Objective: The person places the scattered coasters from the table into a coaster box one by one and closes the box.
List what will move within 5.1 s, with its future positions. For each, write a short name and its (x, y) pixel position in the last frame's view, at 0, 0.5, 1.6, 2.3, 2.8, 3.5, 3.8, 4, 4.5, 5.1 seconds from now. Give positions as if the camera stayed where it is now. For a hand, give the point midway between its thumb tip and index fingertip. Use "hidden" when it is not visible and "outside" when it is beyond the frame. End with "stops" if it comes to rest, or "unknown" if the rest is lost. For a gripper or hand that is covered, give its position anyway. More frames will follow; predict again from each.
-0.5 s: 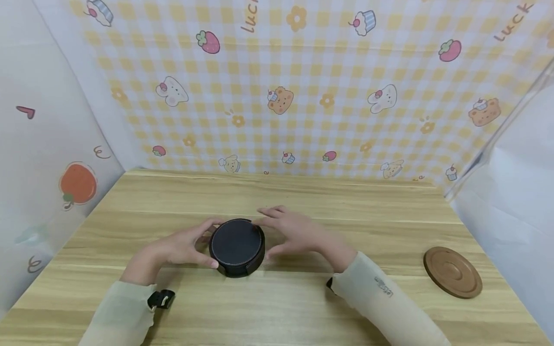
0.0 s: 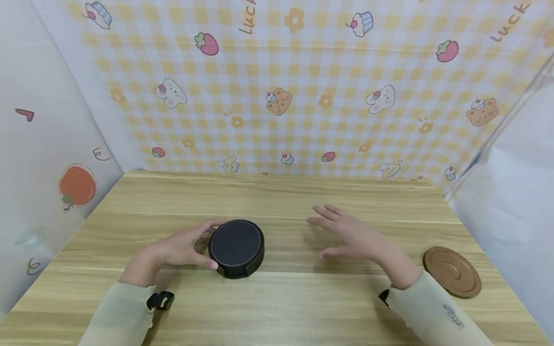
round brown wooden lid: (452, 271) (452, 271) (448, 270) (440, 269) (424, 263) (389, 247) (376, 241) (365, 240) (339, 235) (304, 233)
right hand: (311, 239) (369, 246) (439, 270) (431, 273) (414, 266) (382, 254) (368, 248) (357, 245) (331, 241) (297, 239)

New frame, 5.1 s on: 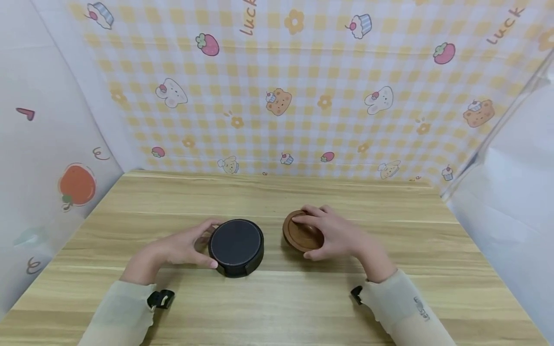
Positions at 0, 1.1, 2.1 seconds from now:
round brown wooden lid: (304, 232) (237, 235) (230, 241)
right hand: (296, 238) (229, 244) (221, 251)

